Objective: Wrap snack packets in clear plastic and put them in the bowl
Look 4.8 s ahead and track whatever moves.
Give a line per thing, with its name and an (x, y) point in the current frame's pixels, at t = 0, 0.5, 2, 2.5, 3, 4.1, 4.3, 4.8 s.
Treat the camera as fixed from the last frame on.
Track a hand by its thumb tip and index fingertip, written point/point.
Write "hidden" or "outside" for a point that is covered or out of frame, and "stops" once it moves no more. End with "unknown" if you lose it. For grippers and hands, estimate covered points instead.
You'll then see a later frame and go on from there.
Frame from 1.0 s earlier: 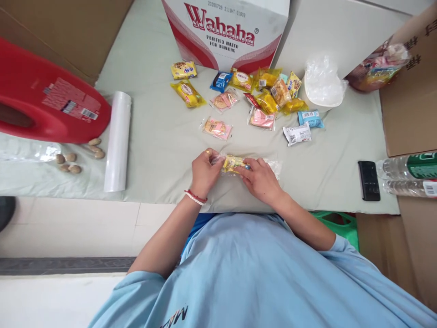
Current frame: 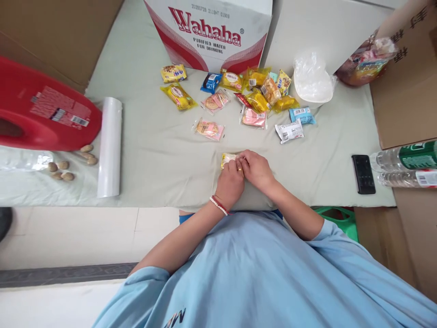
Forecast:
yellow snack packets wrapped in clear plastic: (234, 161) (230, 160) (379, 72) (380, 45) (377, 53) stops
clear plastic wrap sheet: hidden hidden hidden hidden (306, 73) (231, 150) (211, 136) (214, 132)
crumpled clear plastic piece: hidden hidden hidden hidden hidden (245, 138) (246, 138) (309, 73)
left hand: (239, 171)/(241, 161) (234, 162)/(225, 153) unknown
right hand: (244, 160)/(241, 162) (241, 162)/(236, 162) (392, 62)/(379, 70) (393, 41)/(382, 51) (307, 58)/(311, 57) (247, 144)/(246, 139) (245, 144)/(242, 139) (305, 75)/(303, 82)

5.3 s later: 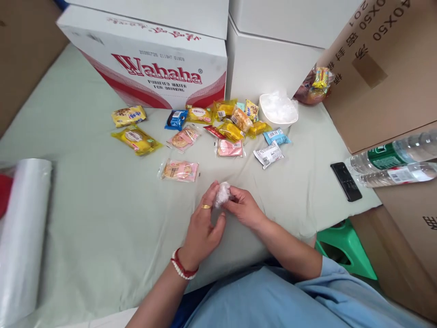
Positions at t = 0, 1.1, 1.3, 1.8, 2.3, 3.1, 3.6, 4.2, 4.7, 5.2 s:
clear plastic wrap sheet: (223, 194) (217, 204) (222, 207) (227, 226) (222, 219) (216, 218) (226, 218) (229, 211) (227, 209) (229, 213)
left hand: (222, 210)/(217, 185) (208, 203)/(204, 205) (208, 212)/(213, 209) (233, 229)/(223, 226) (213, 231)/(204, 231) (195, 227)/(186, 229) (220, 215)/(214, 212) (178, 215)/(170, 223) (189, 223)/(172, 195) (182, 189)/(183, 195)
right hand: (214, 204)/(215, 201) (233, 216)/(231, 207) (231, 212)/(229, 210) (233, 226)/(231, 219) (248, 209)/(248, 204) (242, 202)/(242, 191) (240, 209)/(233, 217) (263, 191)/(262, 185) (253, 184)/(257, 181) (257, 176)/(258, 175)

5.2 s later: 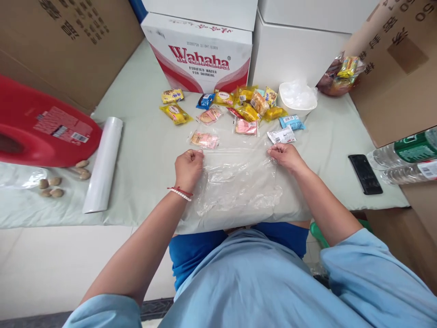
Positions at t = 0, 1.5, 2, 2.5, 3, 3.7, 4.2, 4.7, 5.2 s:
orange cracker packet: (259, 103) (245, 145) (234, 178) (234, 178) (234, 178) (233, 176) (229, 176) (230, 176) (233, 178)
pink snack packet: (247, 127) (247, 127) (243, 127) (237, 147) (234, 173) (236, 172) (233, 172) (235, 173) (239, 173)
left hand: (203, 152)/(203, 158) (214, 176)/(209, 159) (215, 175)/(210, 159) (215, 175)/(210, 158) (215, 175)/(210, 159) (216, 175)/(210, 159) (215, 175)/(206, 156) (199, 192)/(208, 181) (201, 213)/(212, 194)
right hand: (266, 152)/(268, 154) (251, 138)/(250, 145) (247, 136)/(242, 126) (244, 154)/(240, 147) (232, 188)/(227, 169) (238, 181)/(226, 171) (235, 180)/(223, 168) (236, 187)/(229, 165) (257, 217)/(252, 204)

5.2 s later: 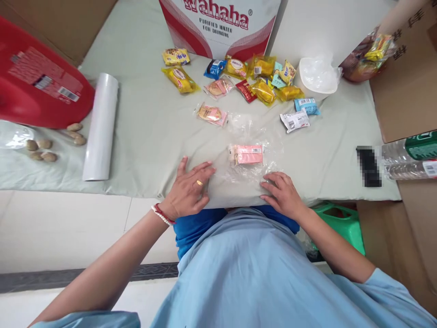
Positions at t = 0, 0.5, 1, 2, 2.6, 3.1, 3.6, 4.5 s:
clear plastic wrap sheet: (246, 159) (245, 151) (248, 147) (248, 145) (243, 143) (251, 149) (235, 147) (227, 152)
pink snack packet: (249, 154) (249, 154) (249, 154) (251, 151) (249, 151) (250, 151) (240, 151) (235, 151)
left hand: (208, 190)/(220, 172) (206, 165)/(204, 165) (217, 155)/(223, 157) (244, 158)/(252, 154) (244, 158)/(250, 154) (243, 154)/(247, 152) (223, 152)/(229, 149) unknown
right hand: (262, 198)/(259, 186) (268, 152)/(264, 154) (265, 144)/(263, 148) (259, 131)/(257, 121) (206, 111)/(209, 112) (244, 128)/(245, 126) (244, 154)/(233, 151) (242, 160)/(232, 159)

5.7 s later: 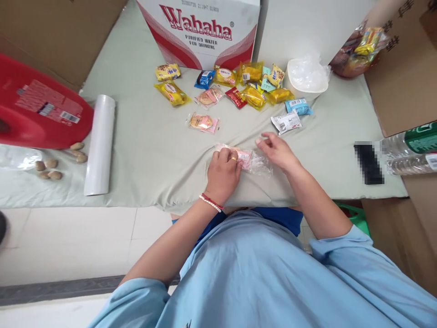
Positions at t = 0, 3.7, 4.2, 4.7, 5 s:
clear plastic wrap sheet: hidden (306, 71) (300, 73) (306, 68) (245, 161)
right hand: (256, 141)/(259, 138) (378, 42)/(368, 52) (304, 80)/(302, 77) (312, 66)/(317, 67) (251, 153)/(255, 157)

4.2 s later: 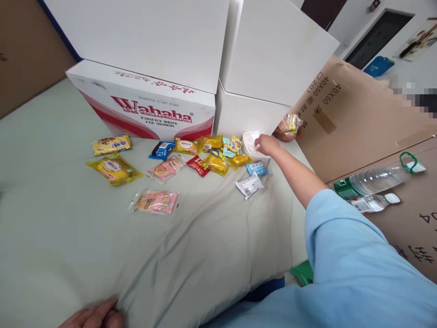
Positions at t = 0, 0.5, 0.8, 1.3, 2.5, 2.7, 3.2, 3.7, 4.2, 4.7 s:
clear plastic wrap sheet: (255, 140) (260, 151) (215, 251) (204, 257) (213, 276) (218, 260) (215, 255) (216, 245) (216, 247) (213, 244)
right hand: (259, 148)/(256, 145) (265, 159)/(268, 156) (222, 256)/(227, 249) (221, 283)/(221, 265) (224, 275)/(223, 268) (230, 253)/(228, 253) (228, 266)/(222, 259) (228, 266)/(224, 255) (237, 258)/(235, 248) (256, 228)/(255, 224)

